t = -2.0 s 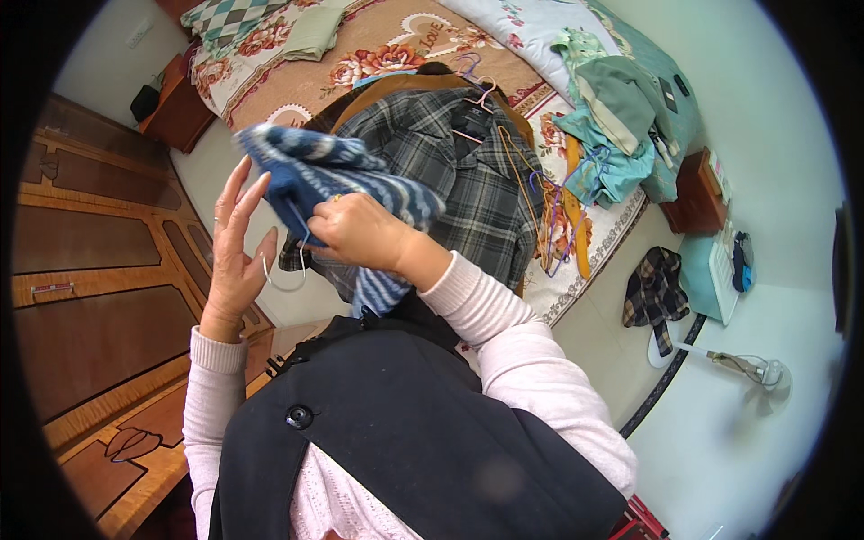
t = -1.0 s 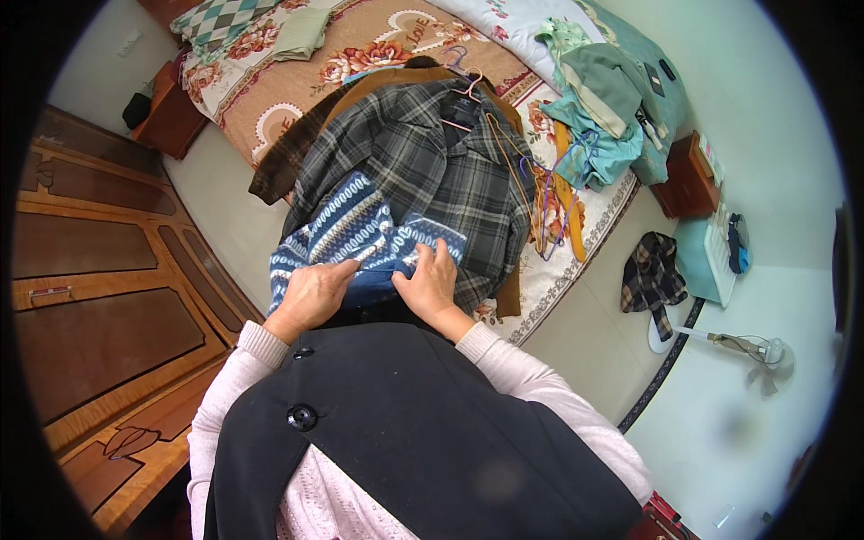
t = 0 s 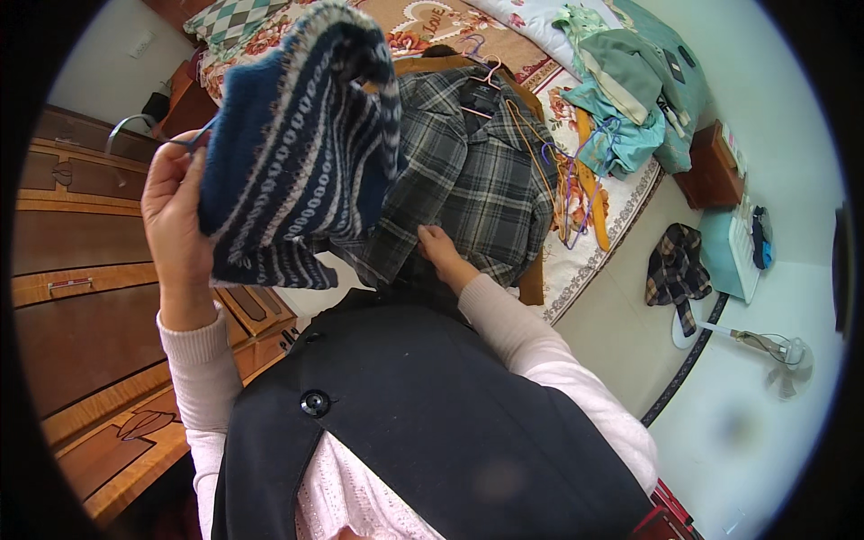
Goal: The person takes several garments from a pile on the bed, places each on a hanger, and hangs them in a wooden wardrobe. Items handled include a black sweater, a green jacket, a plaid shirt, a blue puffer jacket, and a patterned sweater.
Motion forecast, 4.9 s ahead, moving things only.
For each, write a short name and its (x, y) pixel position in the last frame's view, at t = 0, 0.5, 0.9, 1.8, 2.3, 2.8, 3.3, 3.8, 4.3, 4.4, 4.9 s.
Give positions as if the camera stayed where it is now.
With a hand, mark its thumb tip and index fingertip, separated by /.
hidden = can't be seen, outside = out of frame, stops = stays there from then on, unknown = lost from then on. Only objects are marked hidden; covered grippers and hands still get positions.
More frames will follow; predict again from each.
blue and white patterned sweater: (304, 162) (284, 158) (289, 182) (298, 179) (288, 163) (252, 174) (248, 174) (318, 122) (425, 151) stops
blue wire hanger: (196, 140) (139, 162) (168, 164) (169, 196) (149, 203) (131, 138) (137, 140) outside (429, 63) stops
left hand: (194, 156)/(199, 140) (142, 190)/(140, 165) (160, 186)/(160, 166) (179, 204)/(180, 197) (166, 204)/(167, 194) (155, 128)/(153, 124) (154, 135)/(157, 126) (161, 38)/(193, 5) (365, 217)/(359, 211) (376, 226)/(367, 223) (374, 225)/(372, 219)
right hand: (418, 227)/(419, 230) (377, 185)/(373, 187) (375, 244)/(378, 247) (334, 184)/(316, 165) (340, 156)/(321, 155) (309, 179)/(316, 131) (242, 146)/(238, 121) outside (490, 191)/(506, 185) (468, 212)/(492, 211) (499, 214)/(504, 214)

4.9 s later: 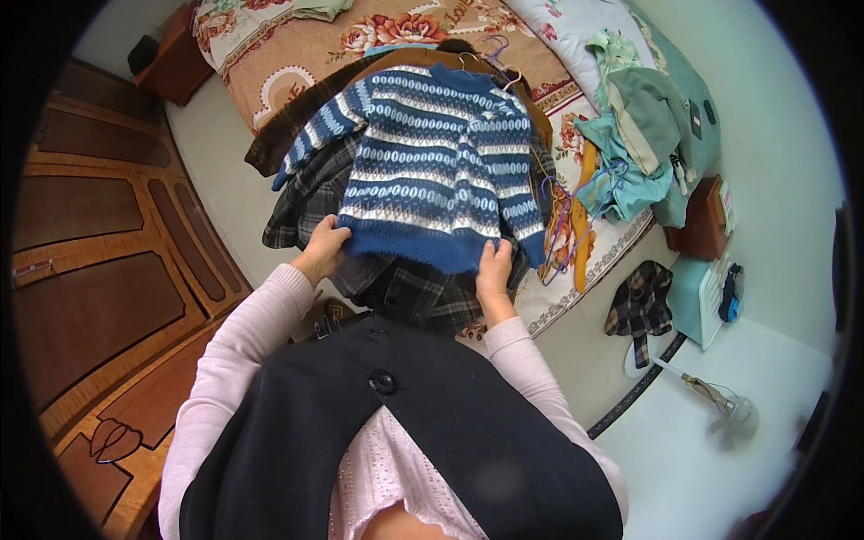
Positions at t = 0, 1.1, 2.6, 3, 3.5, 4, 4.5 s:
blue and white patterned sweater: (425, 162) (408, 188) (408, 208) (403, 206) (401, 205) (371, 231) (340, 211)
blue wire hanger: (463, 72) (463, 72) (463, 72) (463, 72) (417, 111) (254, 232) (250, 232)
left hand: (351, 233)/(349, 226) (327, 273)/(335, 253) (301, 275)/(309, 268) (295, 278)/(302, 265) (327, 190)/(302, 151) (326, 217)/(332, 166) (294, 189)/(283, 174)
right hand: (484, 242)/(489, 241) (490, 239)/(505, 240) (518, 209)/(526, 200) (487, 192)/(505, 180) (465, 180)/(497, 184) (401, 117)/(435, 140) (341, 150)/(390, 97)

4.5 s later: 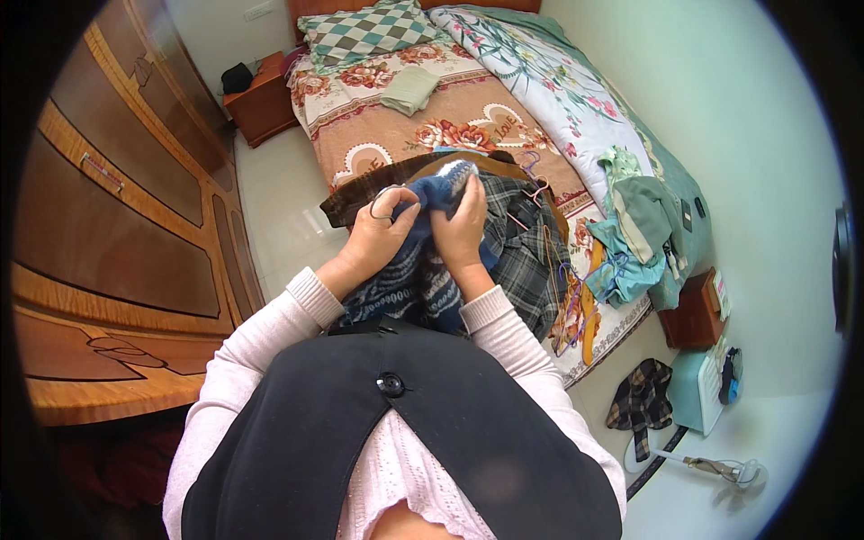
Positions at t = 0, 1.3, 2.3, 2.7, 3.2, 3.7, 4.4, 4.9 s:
blue and white patterned sweater: (419, 250) (418, 280) (402, 266) (403, 238) (421, 139) (407, 108) (467, 103) (455, 257)
blue wire hanger: (397, 216) (434, 242) (537, 276) (511, 300) stops
left hand: (416, 210)/(411, 198) (414, 247)/(419, 231) (380, 210)/(379, 202) (408, 170)/(412, 163) (368, 109)/(370, 83) (345, 31)/(339, 30) (349, 68)/(359, 52) (379, 304)/(383, 296)
right hand: (437, 202)/(475, 175) (462, 240)/(450, 233) (546, 299)/(552, 303) (441, 235)/(465, 166) (462, 46)/(461, 38) (550, 83)/(557, 73) (599, 115)/(605, 110) (501, 339)/(507, 329)

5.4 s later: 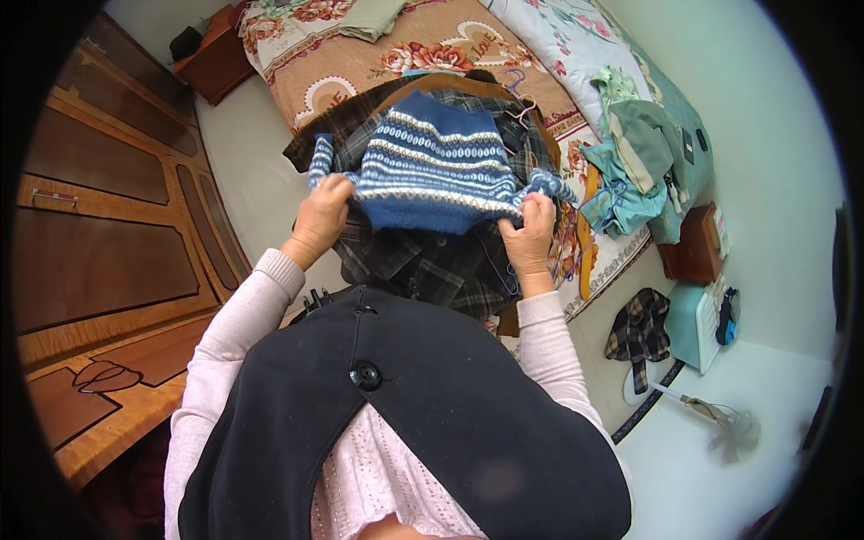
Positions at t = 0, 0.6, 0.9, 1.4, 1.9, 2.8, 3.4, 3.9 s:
blue and white patterned sweater: (432, 169) (375, 226) (368, 228) (395, 223) (385, 224) (339, 168) (333, 178) (339, 180)
blue wire hanger: (512, 277) (512, 277) (512, 277) (512, 277) (512, 277) (457, 228) hidden (137, 430)
left hand: (341, 201)/(349, 192) (328, 180)/(330, 179) (321, 160)/(321, 158) (339, 196)/(333, 178) (312, 200)/(321, 179) (264, 96)/(255, 82) (272, 115)/(271, 110) (276, 129)/(270, 124)
right hand: (507, 221)/(520, 213) (390, 191)/(400, 146) (371, 185)/(373, 184) (382, 196)/(385, 189) (400, 209)/(407, 198) (465, 246)/(457, 233) (409, 266)/(384, 250) (366, 243)/(350, 230)

